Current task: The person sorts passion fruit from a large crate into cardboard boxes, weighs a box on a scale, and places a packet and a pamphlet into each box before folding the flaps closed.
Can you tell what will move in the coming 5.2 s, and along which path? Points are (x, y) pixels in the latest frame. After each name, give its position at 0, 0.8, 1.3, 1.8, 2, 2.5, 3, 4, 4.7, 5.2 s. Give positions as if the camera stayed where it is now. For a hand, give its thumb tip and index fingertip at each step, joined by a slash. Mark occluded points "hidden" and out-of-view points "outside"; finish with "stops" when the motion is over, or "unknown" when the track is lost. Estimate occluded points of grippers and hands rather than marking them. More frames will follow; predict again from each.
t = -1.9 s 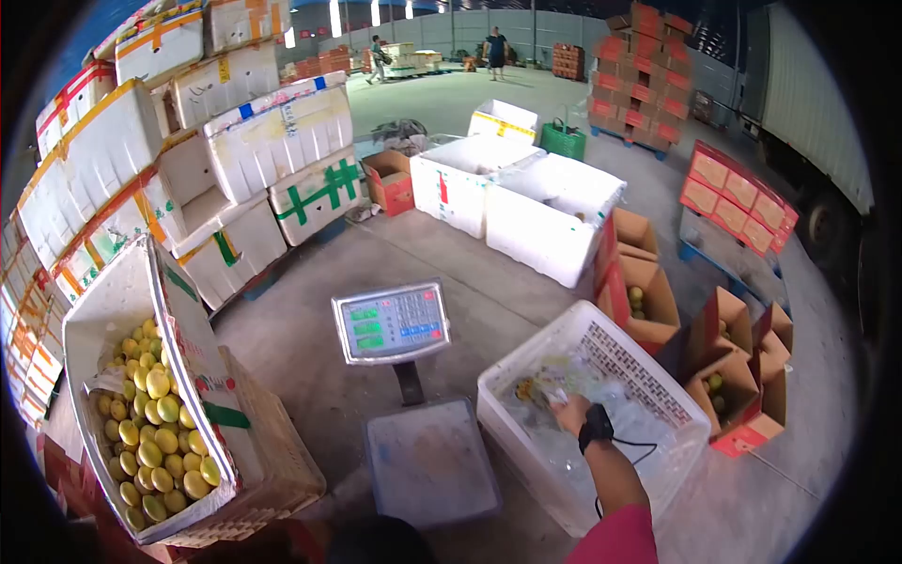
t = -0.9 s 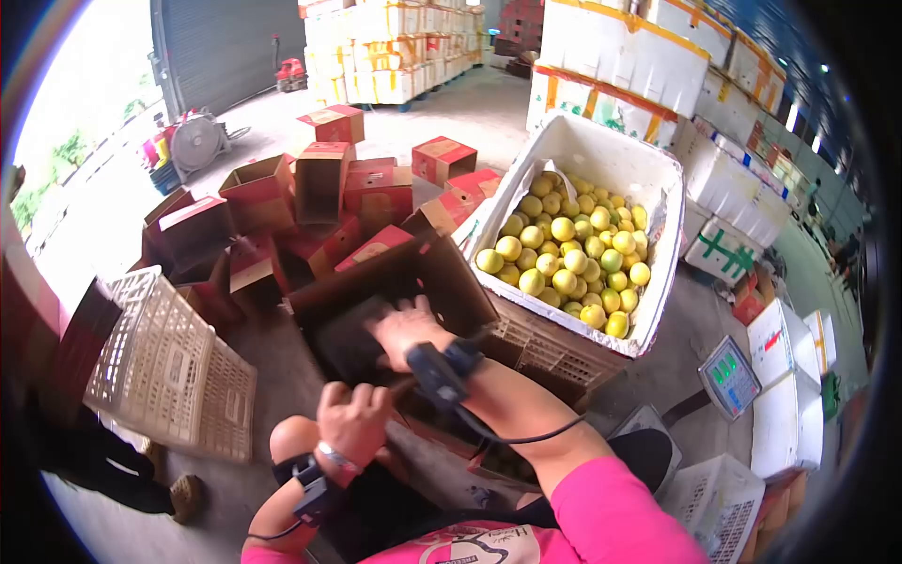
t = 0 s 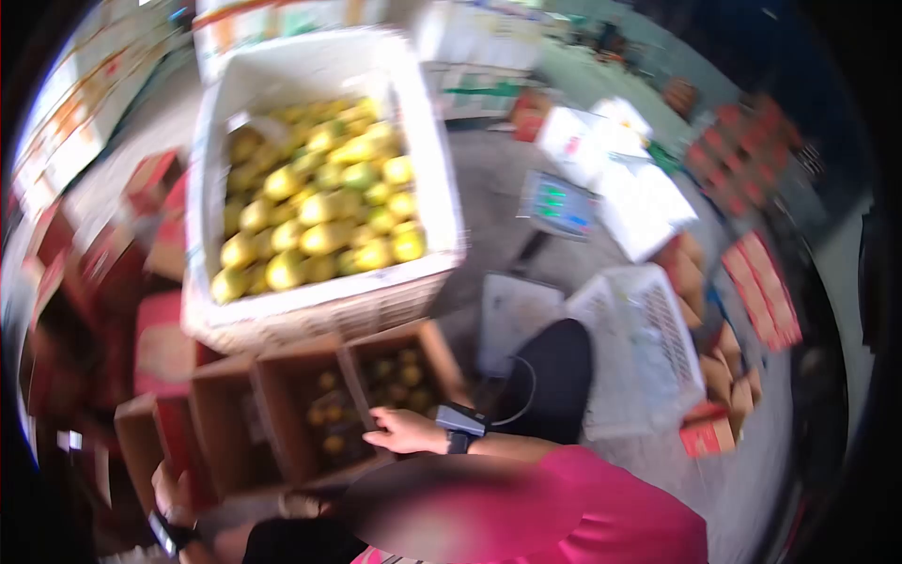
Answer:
white foam crate of passion fruit: (321, 183) (321, 183) (321, 183) (321, 183) (321, 183) (321, 183) (317, 174) (302, 168) (319, 218) (315, 189)
white plastic basket of packets: (634, 350) (626, 313) (620, 291) stops

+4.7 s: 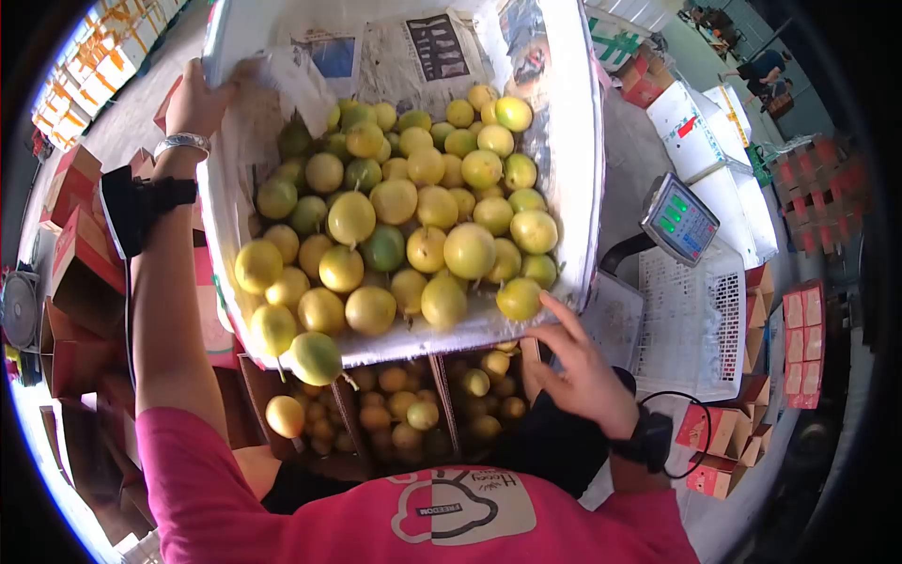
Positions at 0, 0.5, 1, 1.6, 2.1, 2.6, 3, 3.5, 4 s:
white foam crate of passion fruit: (402, 183) (401, 138) stops
pair of yellow passion fruits: hidden hidden hidden (469, 414) (308, 442) hidden hidden hidden hidden
left hand: (231, 87)/(207, 69) (396, 452)/(387, 418) (419, 440)/(422, 427) (443, 456)/(437, 429) (399, 515)/(392, 481) (394, 445)/(383, 429) (419, 429)/(415, 421) (169, 463)/(160, 459) (178, 450)/(165, 449)
right hand: (539, 363)/(538, 327) (505, 382)/(511, 353) (442, 353)/(450, 342) (462, 408)/(452, 395) (300, 441)/(289, 411) (372, 394)/(355, 358) (376, 418)/(364, 376) (387, 476)/(386, 449) (383, 458)/(381, 442)

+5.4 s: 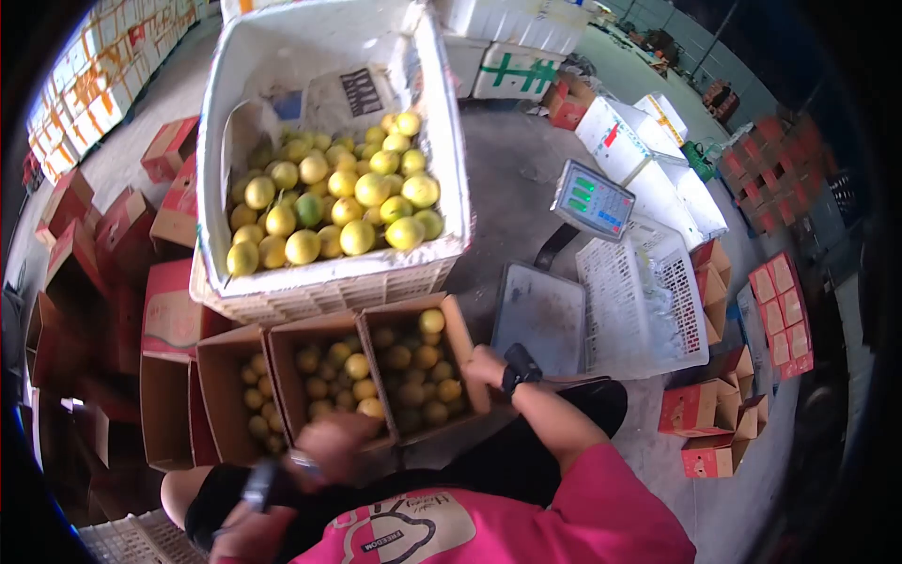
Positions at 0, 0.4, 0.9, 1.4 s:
red cardboard box: (423, 367) (428, 368) (553, 331) (581, 310)
left hand: (370, 457)/(370, 428) (412, 427)/(402, 427) (502, 362)/(516, 348) (245, 398)/(210, 365)
right hand: (463, 364)/(472, 363) (481, 372)/(481, 373) (575, 363)/(572, 363) (641, 306)/(642, 310)

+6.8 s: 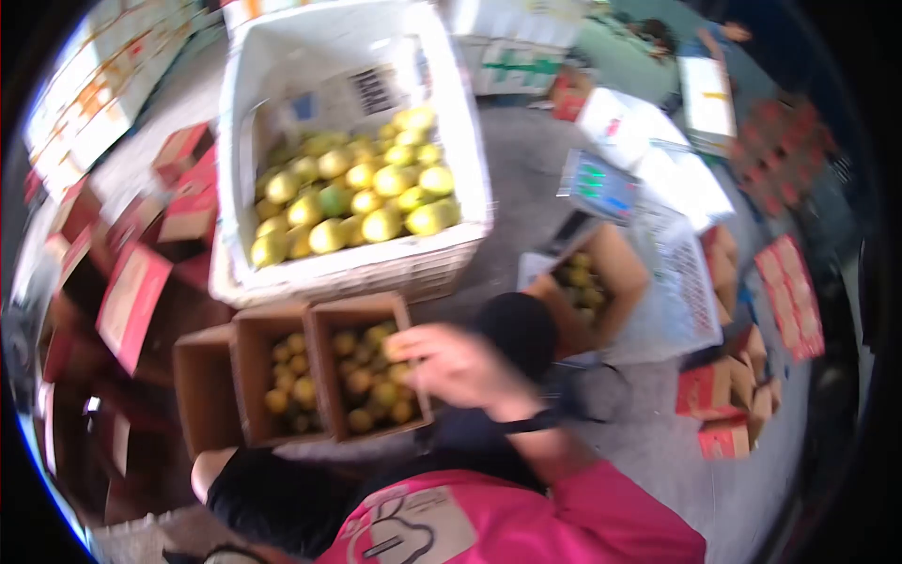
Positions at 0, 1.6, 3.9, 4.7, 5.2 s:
right hand: (446, 356)/(438, 331) (628, 297)/(633, 290) unknown

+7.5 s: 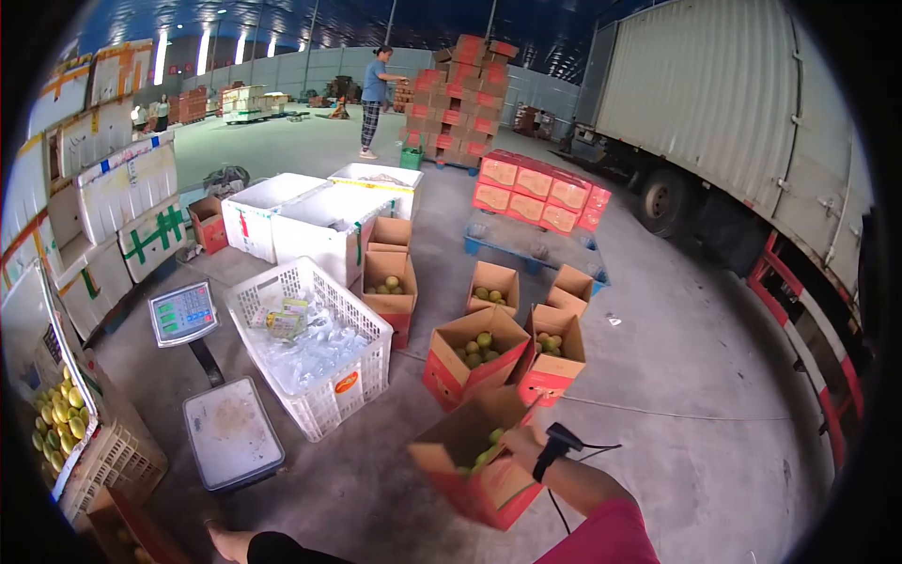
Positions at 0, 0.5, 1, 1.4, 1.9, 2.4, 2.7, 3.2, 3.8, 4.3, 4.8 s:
red cardboard box: (387, 430) (502, 399) stops
red cardboard box: (130, 533) (130, 533) (130, 533) (140, 539) (167, 457) (196, 417) stops
yellow passion fruit: hidden hidden hidden hidden hidden (202, 407) (202, 407) (184, 392) (133, 406) hidden hidden

